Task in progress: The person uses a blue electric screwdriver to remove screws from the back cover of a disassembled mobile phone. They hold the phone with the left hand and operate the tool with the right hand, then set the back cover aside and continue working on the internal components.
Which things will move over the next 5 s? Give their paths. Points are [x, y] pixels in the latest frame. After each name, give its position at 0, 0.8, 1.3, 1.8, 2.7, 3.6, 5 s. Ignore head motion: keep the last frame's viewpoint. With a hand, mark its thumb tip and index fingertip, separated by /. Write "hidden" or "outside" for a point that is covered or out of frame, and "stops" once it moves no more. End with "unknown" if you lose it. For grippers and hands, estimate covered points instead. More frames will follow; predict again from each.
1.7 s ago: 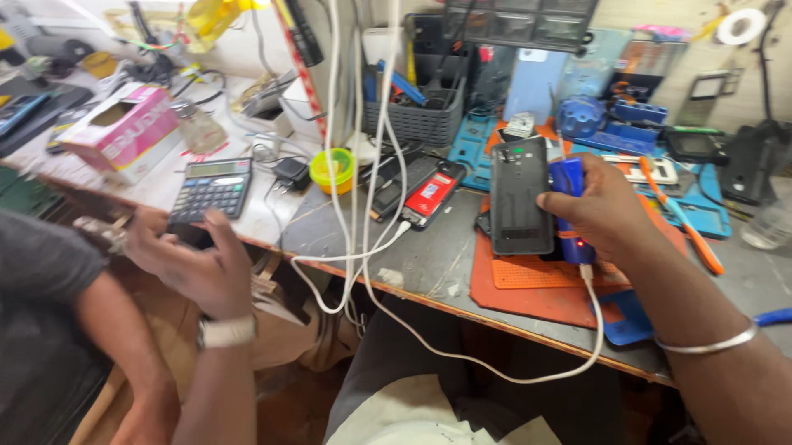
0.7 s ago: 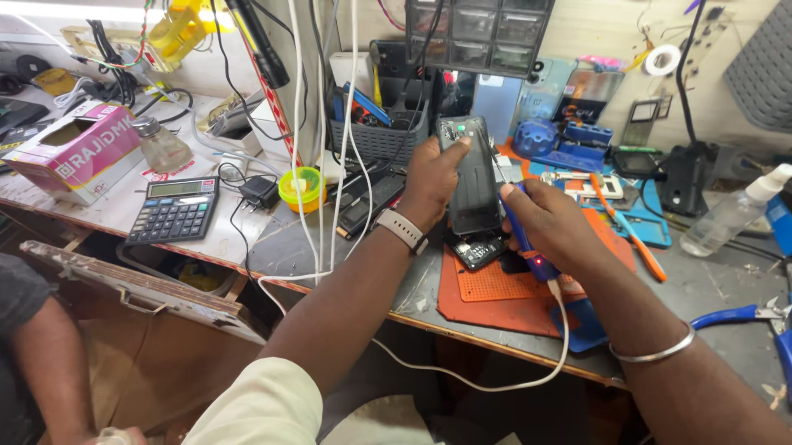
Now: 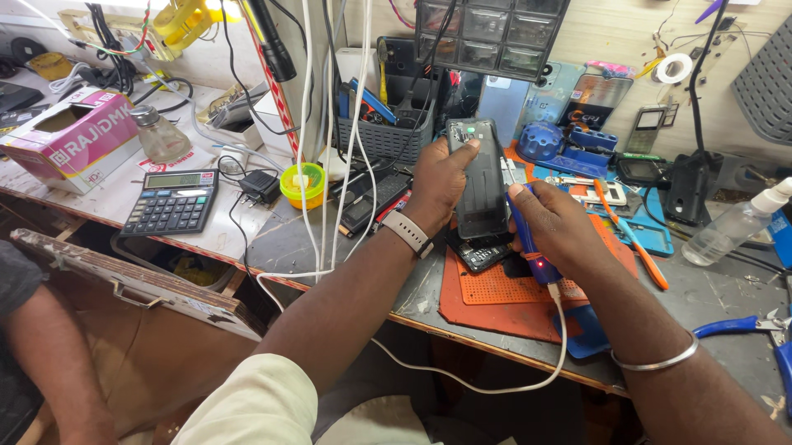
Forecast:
dark grey phone back cover: [476, 179] [477, 178] [480, 180] [487, 218] [481, 128] [435, 121] [431, 121]
blue corded electric screwdriver: [528, 236] [526, 233] [527, 233] [556, 210] [549, 215] [530, 235] [533, 235]
left hand: [475, 141]/[484, 144] [475, 140]/[484, 145] [479, 143]/[487, 146] [505, 185]/[514, 180] [482, 145]/[496, 160] [435, 129]/[451, 141] [431, 128]/[445, 140]
right hand: [514, 187]/[514, 213] [514, 187]/[511, 211] [520, 182]/[513, 204] [532, 189]/[543, 169] [527, 182]/[533, 180] [515, 196]/[511, 210] [522, 193]/[514, 207]

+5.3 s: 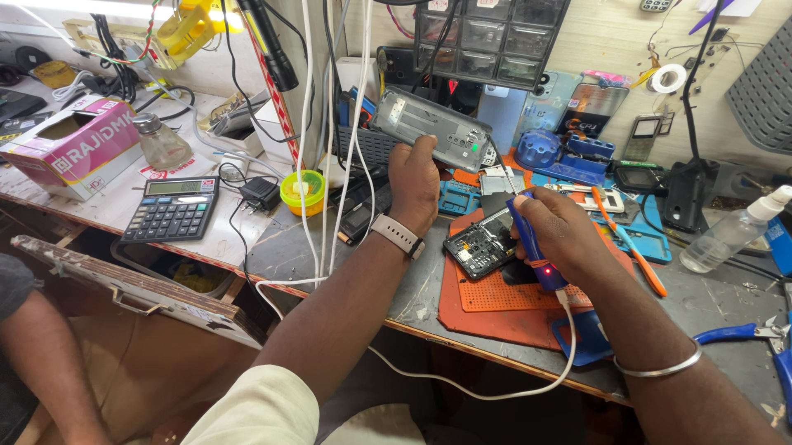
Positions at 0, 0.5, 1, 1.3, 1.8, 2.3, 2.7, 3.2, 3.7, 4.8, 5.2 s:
right hand: [518, 201]/[513, 216] [515, 202]/[510, 217] [517, 200]/[511, 215] [518, 198]/[511, 216] [534, 196]/[524, 209] [515, 202]/[507, 216] [526, 197]/[516, 209] [517, 200]/[511, 214] stops

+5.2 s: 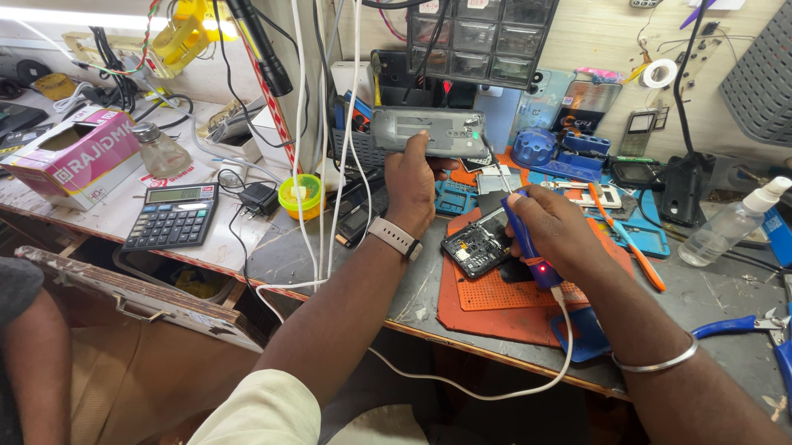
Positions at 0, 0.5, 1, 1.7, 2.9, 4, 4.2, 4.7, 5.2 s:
dark grey phone back cover: [428, 132] [431, 134] [448, 163] [461, 165] [471, 175] [474, 181] [487, 218] [497, 188] [459, 156]
blue corded electric screwdriver: [526, 240] [526, 240] [526, 243] [529, 238] [530, 233] [545, 226] [560, 217] [570, 212] [531, 232]
left hand: [424, 132]/[442, 138] [429, 134]/[448, 142] [448, 152]/[445, 141] [459, 159]/[461, 144] [471, 168]/[475, 155] [477, 173]/[483, 160] [491, 211]/[506, 197] [459, 136]/[505, 149] [474, 168]/[479, 174]
right hand: [512, 199]/[507, 212] [514, 198]/[508, 212] [510, 203]/[505, 210] [507, 200]/[505, 206] [517, 191]/[515, 209] [535, 178]/[530, 192] [539, 177]/[544, 179] [547, 188]/[555, 181] [504, 201]/[513, 201]

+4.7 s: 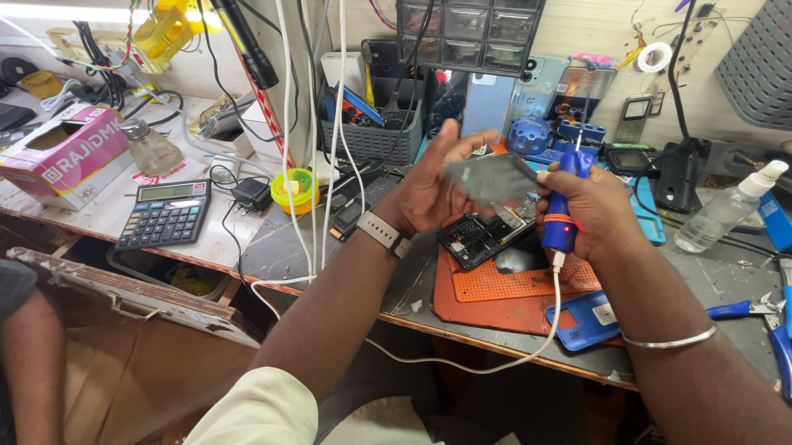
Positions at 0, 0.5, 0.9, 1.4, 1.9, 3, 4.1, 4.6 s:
dark grey phone back cover: [493, 178] [453, 146] [405, 131] [407, 133] [404, 135] [473, 167] stops
blue corded electric screwdriver: [567, 200] [528, 221] [522, 231] [519, 233] [530, 224] stops
left hand: [452, 125]/[500, 137] [469, 158]/[475, 164] [419, 134]/[427, 139] [420, 135]/[426, 138] [413, 133]/[418, 136] [475, 161]/[482, 164] [480, 165]/[483, 168] [480, 166]/[485, 166]
right hand: [543, 176]/[552, 169] [500, 190]/[509, 191] [498, 194]/[499, 201] [492, 198]/[494, 202] [512, 183]/[511, 196] stops

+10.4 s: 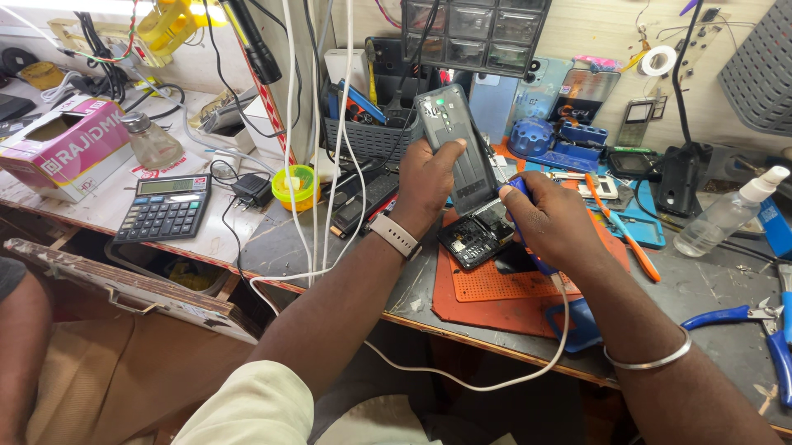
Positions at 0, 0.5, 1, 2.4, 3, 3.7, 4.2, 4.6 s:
dark grey phone back cover: [458, 148] [441, 139] [421, 129] [422, 123] [426, 125] [496, 200] [497, 211] [490, 203]
blue corded electric screwdriver: [528, 226] [526, 228] [527, 229] [528, 228] [531, 226] [550, 211] [567, 201] [575, 204]
left hand: [459, 143]/[470, 148] [441, 132]/[452, 136] [421, 124]/[433, 128] [425, 120]/[437, 128] [426, 121]/[438, 131] [500, 199]/[508, 191] [503, 217]/[508, 212] [496, 207]/[498, 203]
right hand: [501, 191]/[508, 197] [498, 195]/[504, 191] [500, 194]/[508, 192] [503, 192]/[509, 196] [508, 188]/[513, 195] [521, 185]/[525, 177] [542, 173]/[557, 158] [553, 176]/[567, 161]

